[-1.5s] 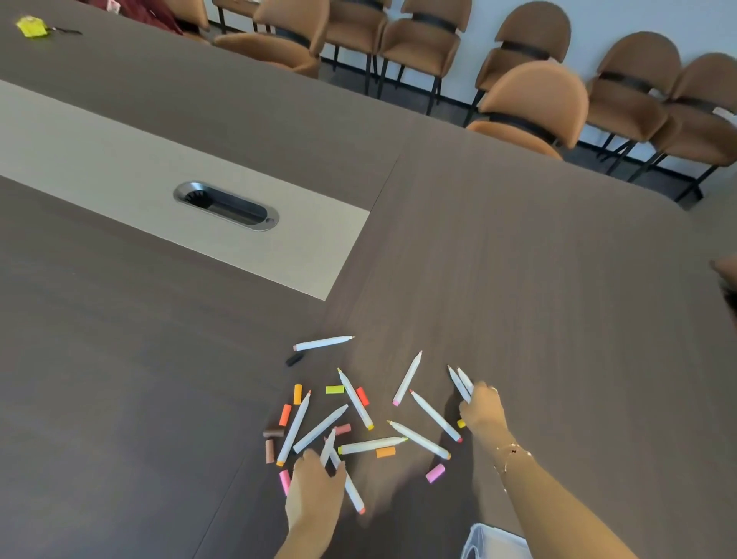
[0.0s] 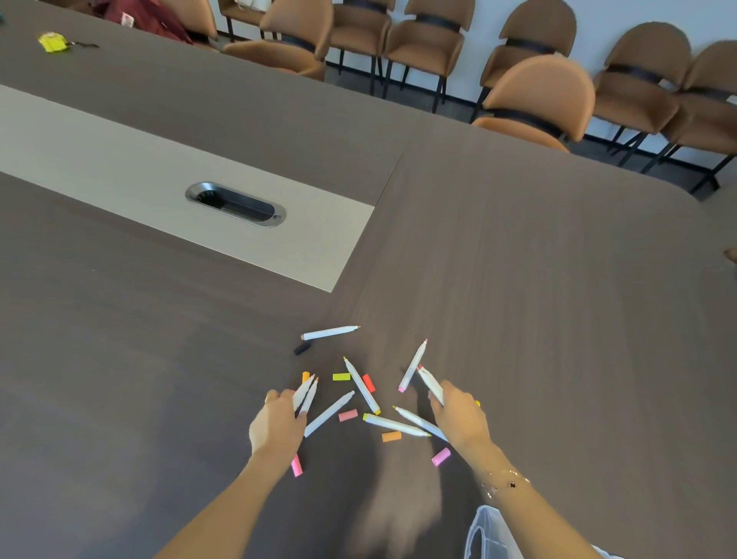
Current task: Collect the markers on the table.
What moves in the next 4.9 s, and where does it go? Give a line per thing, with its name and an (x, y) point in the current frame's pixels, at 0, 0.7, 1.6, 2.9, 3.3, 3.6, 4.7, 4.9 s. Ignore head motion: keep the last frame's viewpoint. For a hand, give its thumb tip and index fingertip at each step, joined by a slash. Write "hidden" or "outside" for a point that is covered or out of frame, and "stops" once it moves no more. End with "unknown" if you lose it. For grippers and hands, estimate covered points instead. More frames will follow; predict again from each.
bunch of white warm-color markers: (303, 394) (335, 405) (336, 326) (352, 357) (365, 362) (353, 368) (399, 337) (406, 338)
bunch of white warm-color markers: (433, 386) (418, 411) (432, 408) (419, 352) (437, 366) (435, 369) (438, 359) (440, 355)
white marker with black tip: (329, 332) (329, 332) (344, 330) hidden hidden hidden hidden hidden
white marker with yellow end: (362, 385) (362, 385) (362, 385) (371, 387) (368, 366) (373, 383) hidden hidden
left hand: (302, 405)/(292, 406) (334, 415)/(325, 403) (330, 340)/(333, 335) (363, 374)/(356, 379) (374, 376)/(359, 378) (359, 381)/(350, 386) (406, 345)/(405, 350) (414, 350)/(414, 358)
right hand: (434, 390)/(439, 397) (426, 425)/(431, 408) (408, 407)/(405, 418) (412, 362)/(418, 372) (430, 376)/(435, 377) (429, 380)/(433, 382) (427, 352)/(428, 349) (426, 362)/(423, 359)

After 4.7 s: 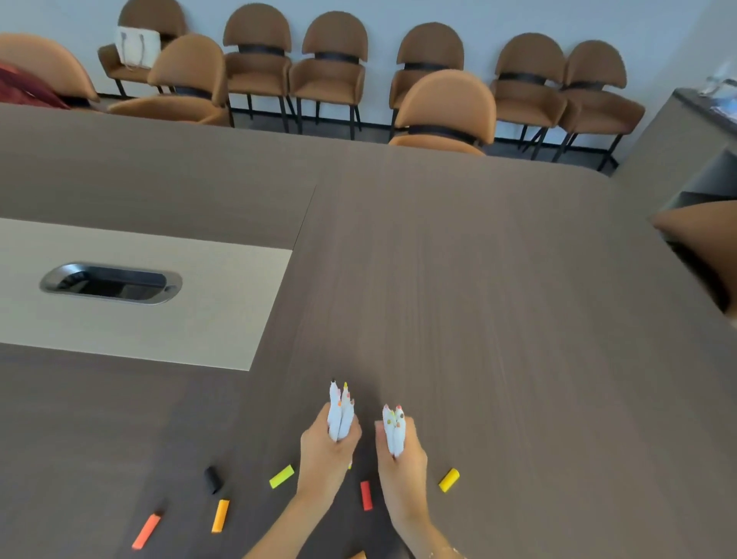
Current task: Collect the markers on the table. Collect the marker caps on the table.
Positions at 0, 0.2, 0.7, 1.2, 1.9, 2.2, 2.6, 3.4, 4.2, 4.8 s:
bunch of white warm-color markers: (340, 414) (347, 416) (283, 450) outside outside outside (320, 550) outside outside outside
bunch of white warm-color markers: (394, 431) (395, 425) (398, 471) (365, 481) (385, 545) outside outside outside outside outside
left hand: (352, 422)/(351, 430) (360, 430)/(363, 441) (300, 458)/(293, 478) outside outside outside (333, 558)/outside outside outside outside
right hand: (379, 425)/(379, 420) (379, 441)/(375, 439) (382, 483)/(380, 486) (347, 502)/(351, 495) outside/(367, 556) outside outside outside outside outside

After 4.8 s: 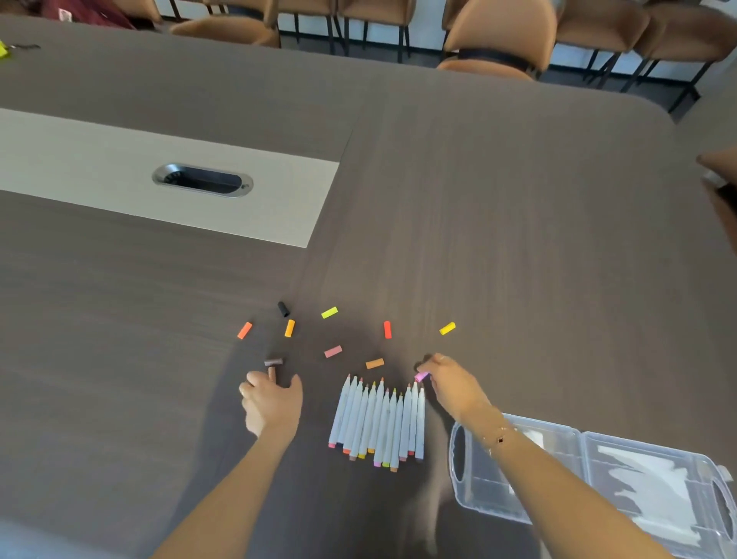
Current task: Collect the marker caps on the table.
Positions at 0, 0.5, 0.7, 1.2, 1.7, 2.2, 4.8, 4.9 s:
light pink cap: (421, 375) (412, 369) (415, 348) hidden hidden hidden hidden hidden
left hand: (294, 379)/(269, 385) (300, 382)/(291, 379) (289, 365)/(282, 366) (292, 359)/(276, 366) (280, 360)/(288, 355) (285, 345)/(267, 349) (291, 333)/(285, 316) (289, 327)/(282, 326)
right hand: (436, 377)/(417, 371) (420, 366)/(409, 360) (417, 349)/(414, 347) (443, 321)/(456, 318) (393, 340)/(391, 342) (364, 360)/(373, 351) (343, 324)/(328, 301) (342, 324)/(329, 300)

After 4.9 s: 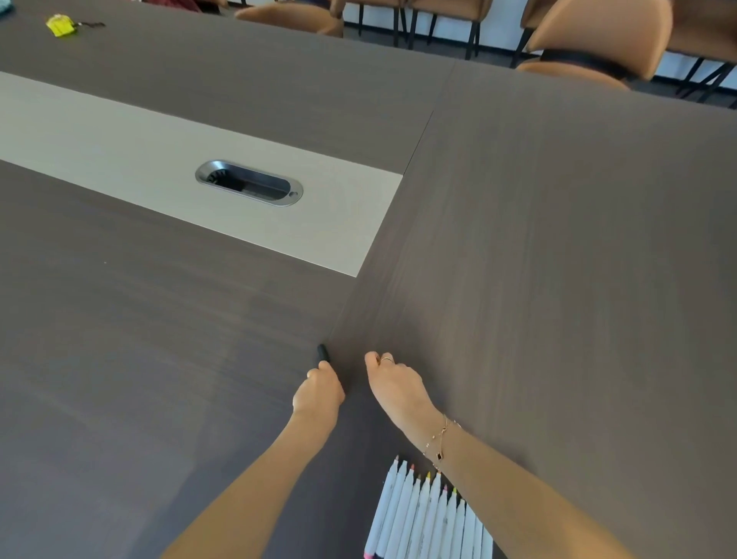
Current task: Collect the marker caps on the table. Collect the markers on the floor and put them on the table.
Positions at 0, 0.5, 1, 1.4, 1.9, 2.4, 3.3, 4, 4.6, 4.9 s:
black cap: (322, 353) hidden hidden hidden hidden hidden outside hidden hidden hidden
lime cap: hidden (420, 365) (470, 411) (465, 424) (467, 437) (464, 445) (464, 445) hidden hidden hidden
red cap: hidden hidden (481, 417) (481, 433) (481, 453) (476, 469) (476, 469) hidden hidden hidden
yellow cap: hidden hidden hidden hidden hidden (516, 449) outside hidden hidden hidden
light pink cap: hidden hidden hidden hidden hidden (522, 465) outside hidden hidden hidden
left hand: (327, 378)/(319, 373) (329, 341)/(321, 347) (451, 408)/(445, 405) (452, 421)/(457, 400) (449, 428)/(452, 387) (444, 402)/(454, 392) outside outside outside outside
right hand: (392, 384)/(379, 350) (437, 382)/(435, 345) (466, 411)/(473, 416) (460, 423)/(465, 418) (457, 441)/(461, 412) (488, 444)/(491, 422) outside outside outside outside

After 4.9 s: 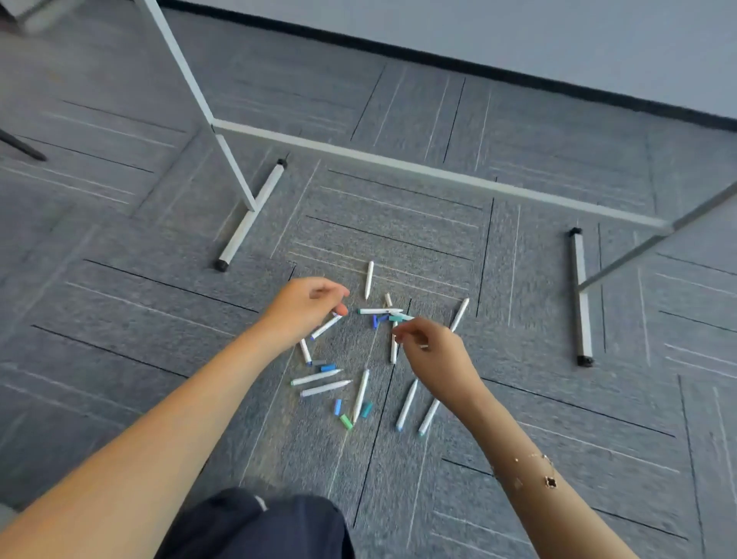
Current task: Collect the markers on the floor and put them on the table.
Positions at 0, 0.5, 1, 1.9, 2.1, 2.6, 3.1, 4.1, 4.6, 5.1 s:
bunch of white cool-color markers: (320, 383) (320, 383) (331, 382) (324, 368) (292, 335) (297, 328) (329, 309) (392, 305) (387, 308) (375, 283)
bunch of white cool-color markers: (430, 415) (430, 415) (431, 399) (382, 369) (357, 387) (364, 375) (392, 331) (421, 329) (454, 330) (446, 324)
white marker with indigo end: (326, 326) (326, 326) (326, 326) (326, 326) (326, 326) (326, 326) (337, 317) hidden hidden hidden
left hand: (343, 287)/(352, 292) (321, 351)/(323, 352) (324, 378)/(325, 372) (324, 379)/(322, 368) (297, 346)/(296, 338) (307, 336)/(300, 346) (330, 318)/(322, 309) (390, 310)/(389, 300) (380, 318)/(378, 307) (354, 281)/(379, 273)
right hand: (406, 333)/(391, 332) (427, 379)/(423, 386) (431, 406)/(434, 410) (382, 375)/(379, 366) (366, 383)/(354, 378) (370, 375)/(370, 368) (391, 337)/(400, 330) (421, 341)/(429, 327) (460, 341)/(459, 328) (449, 333)/(454, 323)

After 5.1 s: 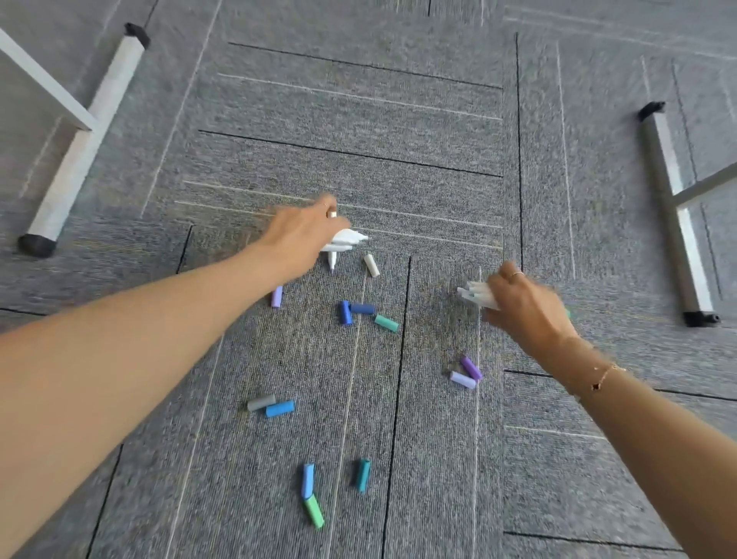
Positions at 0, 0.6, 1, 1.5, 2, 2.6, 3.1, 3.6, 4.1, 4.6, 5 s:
bunch of white cool-color markers: (343, 240) (311, 223) (333, 263) (325, 285) (329, 294) (327, 237) hidden hidden hidden hidden hidden
bunch of white cool-color markers: (479, 295) (442, 276) (418, 312) (404, 328) (407, 333) (500, 253) hidden hidden hidden hidden hidden
left hand: (304, 242)/(347, 220) (330, 239)/(324, 233) (350, 275)/(342, 273) (339, 292)/(333, 287) (345, 302)/(337, 299) (355, 259)/(327, 253) unknown
right hand: (484, 309)/(489, 290) (414, 278)/(427, 282) (393, 307)/(399, 316) (384, 319)/(390, 331) (385, 326)/(390, 339) (460, 269)/(472, 283) unknown

